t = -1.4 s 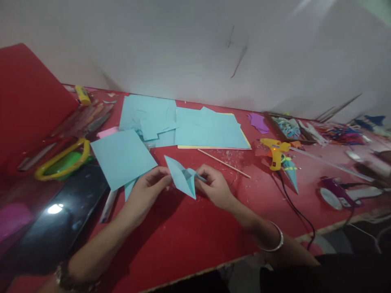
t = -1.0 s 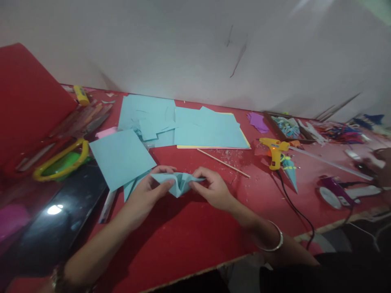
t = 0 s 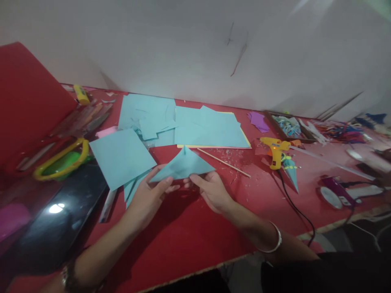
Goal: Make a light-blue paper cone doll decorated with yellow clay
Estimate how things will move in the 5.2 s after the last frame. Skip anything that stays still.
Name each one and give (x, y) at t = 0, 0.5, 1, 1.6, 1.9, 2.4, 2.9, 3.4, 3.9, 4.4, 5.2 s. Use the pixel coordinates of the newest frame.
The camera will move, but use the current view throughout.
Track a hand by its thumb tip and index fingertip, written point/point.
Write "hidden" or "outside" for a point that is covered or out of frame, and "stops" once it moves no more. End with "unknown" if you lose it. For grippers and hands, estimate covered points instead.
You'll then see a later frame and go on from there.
light-blue paper folded into a small triangle: (183, 166) (183, 169) (182, 173) (184, 176) (188, 180) (186, 180) (182, 186) (177, 181) (176, 179) (176, 181) (176, 189)
left hand: (175, 174)/(174, 169) (183, 181)/(184, 191) (182, 185)/(178, 192) (179, 186)/(182, 188) (180, 186)/(181, 188) (184, 198)/(183, 192) (185, 188)/(186, 190) (183, 183)/(183, 182) (182, 182)/(177, 183) (184, 184)/(178, 189) (187, 191)/(180, 205)
right hand: (189, 175)/(188, 175) (185, 181)/(185, 183) (184, 185)/(186, 185) (182, 188)/(178, 183) (180, 194)/(178, 188) (179, 195)/(177, 193) (181, 198)/(183, 199) (189, 179)/(192, 180) (188, 180)/(189, 174) (191, 175)/(190, 175) (186, 183)/(184, 181)

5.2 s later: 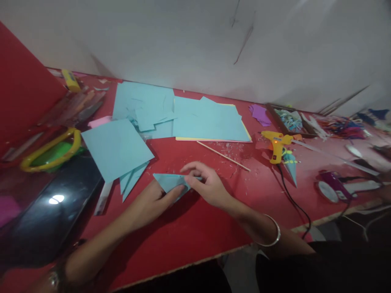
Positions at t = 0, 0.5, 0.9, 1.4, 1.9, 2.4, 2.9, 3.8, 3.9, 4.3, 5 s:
light-blue paper folded into a small triangle: (173, 183) (177, 175) (181, 175) (189, 172) (186, 176) (192, 170) (189, 173) (186, 177) (184, 178) (179, 174) (183, 177)
left hand: (184, 185)/(177, 199) (182, 181)/(170, 197) (182, 182)/(170, 196) (177, 177)/(173, 185) (168, 180)/(167, 187) (165, 171)/(168, 179) (174, 173)/(171, 181) (173, 174)/(172, 182) (176, 177)/(168, 187) (169, 171)/(159, 188) (176, 175)/(167, 193)
right hand: (184, 177)/(182, 174) (186, 172)/(188, 177) (187, 173)/(192, 180) (189, 173)/(191, 182) (186, 178)/(192, 190) (192, 170)/(194, 179) (188, 175)/(187, 181) (184, 180)/(186, 186) (184, 180)/(182, 181) (178, 201)/(179, 162) (185, 179)/(187, 179)

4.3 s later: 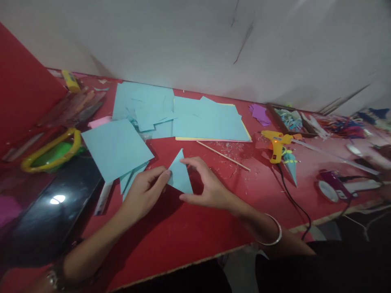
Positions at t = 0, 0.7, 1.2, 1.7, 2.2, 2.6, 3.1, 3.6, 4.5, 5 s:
light-blue paper folded into a small triangle: (179, 174) (183, 177) (186, 179) (187, 179) (183, 179) (182, 181) (184, 172) (184, 173) (185, 170) (183, 177)
left hand: (169, 171)/(159, 188) (176, 175)/(167, 193) (181, 181)/(168, 199) (181, 181)/(171, 202) (179, 177)/(172, 201) (179, 175)/(178, 183) (180, 182)/(187, 181) (185, 184)/(175, 199) (178, 180)/(176, 173) (172, 184)/(173, 186)
right hand: (178, 201)/(179, 162) (185, 179)/(187, 179) (187, 177)/(188, 171) (184, 176)/(193, 186) (187, 173)/(186, 182) (188, 181)/(179, 185) (185, 180)/(187, 184) (185, 174)/(193, 179) (188, 171)/(191, 175) (186, 186)/(181, 186)

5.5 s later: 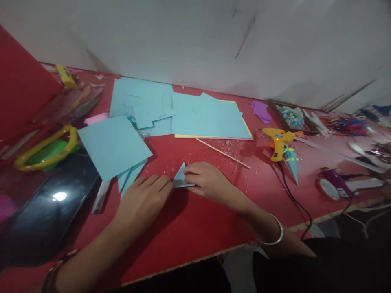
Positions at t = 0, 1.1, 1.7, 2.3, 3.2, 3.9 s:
left hand: (162, 187)/(167, 193) (168, 181)/(163, 190) (168, 184)/(170, 183) (148, 198)/(175, 188) (145, 202)/(171, 190) (145, 201)/(171, 189)
right hand: (182, 186)/(184, 186) (183, 173)/(188, 180) (185, 169)/(184, 170) (184, 169)/(184, 170) (191, 191)/(181, 184) (199, 190)/(186, 181)

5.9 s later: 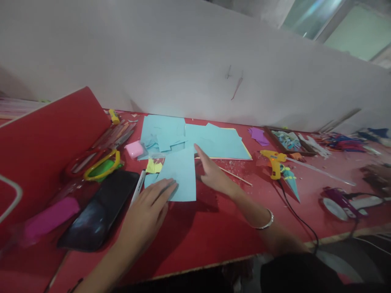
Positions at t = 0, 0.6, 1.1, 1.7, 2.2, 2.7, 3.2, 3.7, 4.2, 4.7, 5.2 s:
light-blue square paper sheet: (178, 175) (190, 198) (190, 198) (184, 190) (191, 195) stops
left hand: (164, 198)/(177, 186) (184, 225)/(194, 203) (176, 221)/(184, 195) (178, 205)/(178, 181) (187, 212)/(183, 184) (191, 204)/(185, 183) (190, 206)/(184, 181) (190, 210)/(185, 183) (191, 214)/(184, 186) (186, 219)/(180, 204) (186, 222)/(183, 201)

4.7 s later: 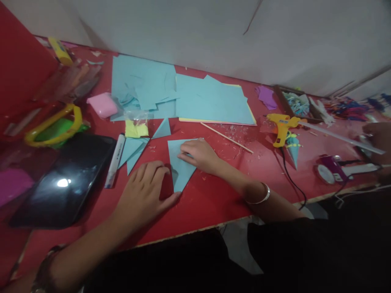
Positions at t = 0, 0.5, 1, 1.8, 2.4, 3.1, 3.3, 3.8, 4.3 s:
left hand: (177, 189)/(169, 174) (176, 191)/(173, 171) (177, 194)/(183, 172) (175, 197)/(182, 167) (175, 197)/(183, 165) (175, 194)/(187, 172) (178, 196)/(195, 187) (180, 196)/(190, 183) (173, 190)/(188, 175)
right hand: (176, 155)/(184, 157) (175, 155)/(185, 158) (176, 154)/(185, 158) (190, 212)/(180, 199) (209, 170)/(201, 162) (200, 153)/(192, 131) (191, 159)/(184, 130) (189, 161)/(187, 142) (191, 164)/(194, 158)

